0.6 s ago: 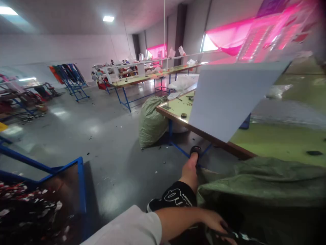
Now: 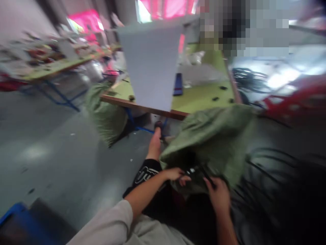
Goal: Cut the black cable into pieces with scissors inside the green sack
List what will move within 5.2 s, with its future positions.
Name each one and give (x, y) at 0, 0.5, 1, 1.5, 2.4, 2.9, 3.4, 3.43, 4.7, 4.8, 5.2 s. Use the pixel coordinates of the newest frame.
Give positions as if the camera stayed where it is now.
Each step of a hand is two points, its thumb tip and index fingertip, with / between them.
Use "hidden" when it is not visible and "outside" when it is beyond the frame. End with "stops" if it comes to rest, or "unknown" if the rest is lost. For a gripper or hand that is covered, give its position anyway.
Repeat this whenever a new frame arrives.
left hand: (191, 181)/(187, 185) (193, 178)/(190, 178) (192, 177)/(189, 175) (194, 178)/(192, 179) (197, 181)/(191, 184) (195, 179)/(188, 180) (194, 181)/(188, 182) (194, 181)/(188, 181) (192, 180)/(187, 177) (193, 179)/(188, 177) (190, 179)/(186, 176)
right hand: (207, 182)/(210, 182) (210, 180)/(213, 182) (211, 180)/(207, 185) (217, 180)/(208, 184) (217, 182)/(210, 189) (210, 178)/(206, 184) (213, 178)/(208, 185) (213, 178)/(208, 184) (209, 179)/(214, 180) (211, 180)/(216, 181) (210, 181)/(212, 182)

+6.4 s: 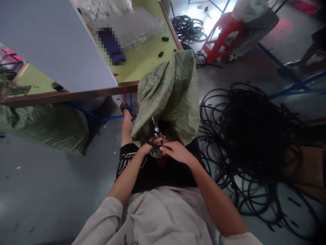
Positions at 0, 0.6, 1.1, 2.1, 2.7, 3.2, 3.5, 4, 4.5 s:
black-handled scissors: (157, 131) (155, 133) (153, 130) (150, 131) (154, 132) (157, 131) (158, 131) (162, 129) (172, 128)
black cable: (154, 146) (161, 138) (159, 139) (157, 145) (159, 146) (161, 146) (162, 146) (163, 142) (159, 140)
left hand: (161, 139)/(165, 137) (162, 140)/(164, 136) (157, 135)/(157, 137) (157, 137)/(157, 137) (160, 139)/(159, 142) (161, 139)/(160, 140) (161, 140)/(161, 138) (168, 145)/(169, 138) (159, 137)/(161, 139)
right hand: (161, 147)/(163, 152) (161, 140)/(160, 139) (158, 142)/(156, 138) (158, 141)/(155, 140) (159, 139)/(157, 143) (162, 135)/(160, 139) (165, 134)/(160, 139) (165, 134)/(169, 132) (176, 133)/(176, 130)

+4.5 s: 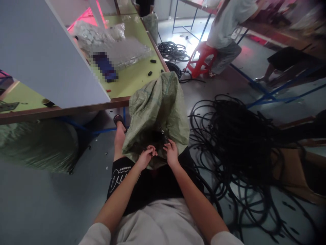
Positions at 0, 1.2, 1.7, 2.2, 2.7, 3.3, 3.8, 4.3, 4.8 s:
black-handled scissors: (165, 139) (146, 145) (146, 143) (151, 144) (162, 138) (168, 163) (131, 169) (164, 141) (167, 136)
black cable: (152, 152) (150, 154) (151, 153) (153, 154) (155, 156) (98, 145) (123, 140) (140, 136) (142, 137)
left hand: (153, 148)/(155, 150) (152, 148)/(152, 147) (155, 148)/(155, 147) (157, 151)/(158, 153) (160, 161)/(161, 153) (47, 143)/(50, 136) unknown
right hand: (169, 143)/(168, 141) (160, 150)/(153, 144) (155, 153)/(155, 142) (157, 152)/(158, 146) (162, 147)/(164, 143) (168, 175)/(167, 166) (127, 177)/(126, 179) (159, 150)/(158, 151) (165, 142)/(163, 141)

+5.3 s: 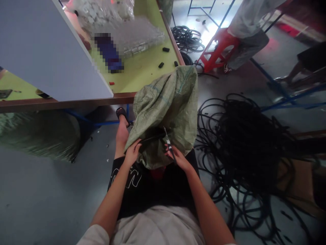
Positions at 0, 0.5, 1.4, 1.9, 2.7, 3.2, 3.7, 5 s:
right hand: (168, 152)/(166, 149) (166, 151)/(167, 154) (165, 152)/(166, 154) (164, 153)/(164, 152) (165, 153)/(165, 153) (163, 155)/(167, 159) stops

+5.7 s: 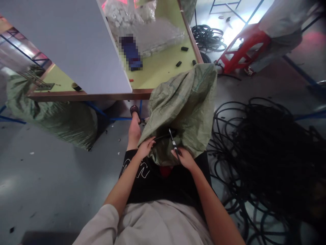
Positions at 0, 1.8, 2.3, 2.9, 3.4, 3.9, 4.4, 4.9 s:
left hand: (153, 141)/(155, 137) (158, 148)/(161, 141) (159, 147)/(160, 139) (154, 146)/(157, 142) (154, 143)/(156, 138) (154, 142)/(156, 138) (156, 144)/(157, 140) (156, 145)/(157, 140)

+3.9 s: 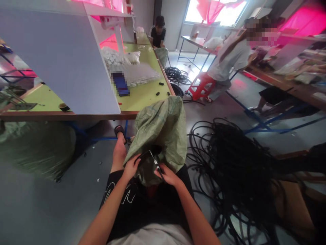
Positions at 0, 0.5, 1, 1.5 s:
right hand: (155, 172)/(156, 171) (156, 169)/(161, 177) (156, 171)/(159, 175) unknown

